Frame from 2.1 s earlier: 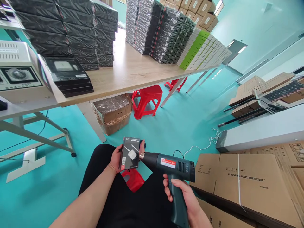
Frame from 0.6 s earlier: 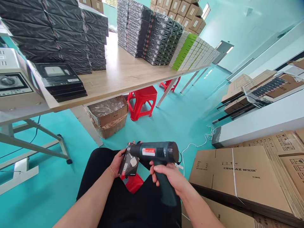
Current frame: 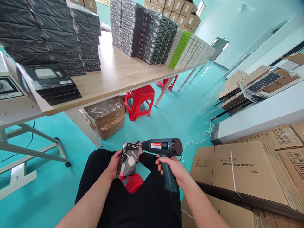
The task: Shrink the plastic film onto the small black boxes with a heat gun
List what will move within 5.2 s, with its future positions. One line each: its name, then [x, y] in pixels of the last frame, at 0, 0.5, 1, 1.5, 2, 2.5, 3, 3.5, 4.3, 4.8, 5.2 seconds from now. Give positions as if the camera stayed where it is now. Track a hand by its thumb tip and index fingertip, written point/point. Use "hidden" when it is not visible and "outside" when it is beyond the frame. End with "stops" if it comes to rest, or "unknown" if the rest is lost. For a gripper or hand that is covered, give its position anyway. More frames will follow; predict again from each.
dark teal heat gun: [163, 148] [159, 149] [163, 146] [162, 162] [159, 167] [161, 162] [154, 160] [166, 159] [161, 158] [170, 163] [168, 163]
small black box in plastic film: [129, 160] [130, 161] [129, 158] [129, 157] [124, 153] [123, 152] [119, 152] [127, 152] [123, 151] stops
left hand: [124, 150]/[132, 154] [126, 151]/[132, 152] [124, 150]/[131, 153] [124, 149]/[131, 151] [117, 146]/[128, 146] [120, 147]/[126, 147] [120, 148]/[124, 149] [118, 148]/[124, 149] [117, 148]/[123, 149] [119, 150]/[124, 146] [119, 152]/[123, 147]
right hand: [160, 158]/[157, 157] [158, 165]/[152, 162] [163, 157]/[159, 156] [163, 179]/[158, 176] [159, 183]/[154, 180] [157, 176]/[153, 174] [153, 175]/[149, 171] [161, 170]/[157, 167] [160, 171]/[156, 168] [169, 174]/[164, 172] [168, 174]/[162, 172]

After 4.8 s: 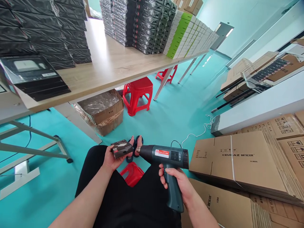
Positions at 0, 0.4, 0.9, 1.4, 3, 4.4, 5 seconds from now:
dark teal heat gun: [167, 157] [166, 157] [169, 160] [162, 163] [161, 168] [164, 149] [150, 145]
small black box in plastic film: [122, 148] [122, 147] [120, 147] [121, 148] hidden [124, 156] [124, 157]
left hand: [116, 146]/[122, 142] [116, 147]/[120, 142] [117, 151]/[118, 146] [117, 151]/[118, 147] unknown
right hand: [166, 168]/[161, 166] [165, 168]/[159, 166] [169, 172]/[163, 170] [163, 176]/[158, 172] [163, 188]/[157, 183] [165, 157]/[159, 156] [150, 164]/[145, 162]

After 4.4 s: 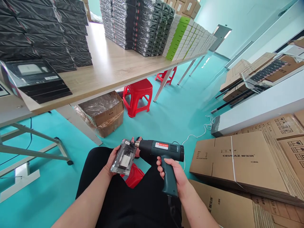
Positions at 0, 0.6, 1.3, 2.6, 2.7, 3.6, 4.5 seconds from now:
dark teal heat gun: [164, 151] [151, 146] [153, 149] [150, 169] [154, 160] [150, 157] [162, 152]
small black box in plastic film: [124, 157] [124, 158] hidden [121, 151] [119, 148] [118, 150] [124, 151]
right hand: [165, 159]/[159, 157] [150, 165]/[145, 163] [151, 161]/[148, 159] [153, 183]/[148, 179] [154, 176]/[148, 173] [147, 169]/[144, 166] [159, 161]/[155, 159]

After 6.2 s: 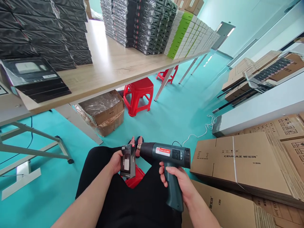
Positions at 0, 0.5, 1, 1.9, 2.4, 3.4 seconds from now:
dark teal heat gun: [169, 155] [165, 152] [166, 169] [172, 163] [166, 162] [164, 173]
small black box in plastic film: hidden [128, 162] [125, 155] [131, 153] [132, 154] [120, 152]
right hand: [167, 167]/[161, 164] [163, 164]/[158, 161] [166, 187]/[161, 183] [171, 175]/[166, 173] [166, 174]/[161, 171] [168, 191]/[160, 186]

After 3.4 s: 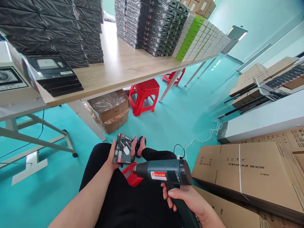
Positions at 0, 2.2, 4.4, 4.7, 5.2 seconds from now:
dark teal heat gun: [167, 174] [163, 159] [171, 152] [161, 163] [165, 171]
small black box in plastic film: [124, 149] [133, 152] hidden [127, 154] [125, 151]
left hand: [119, 141]/[129, 144] [132, 155]/[136, 150] unknown
right hand: [171, 192]/[163, 187] [159, 173]/[155, 170] [169, 166]/[163, 162] [160, 180]/[155, 175] [162, 188]/[157, 182]

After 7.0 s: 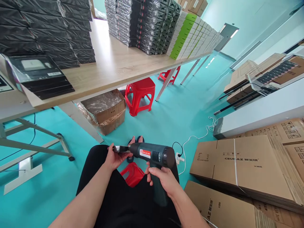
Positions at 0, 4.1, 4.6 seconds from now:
small black box in plastic film: [121, 149] [6, 51] [12, 53]
left hand: [116, 144]/[121, 147] outside/[5, 59] outside
right hand: [150, 171]/[146, 168] [140, 113]/[140, 106] unknown

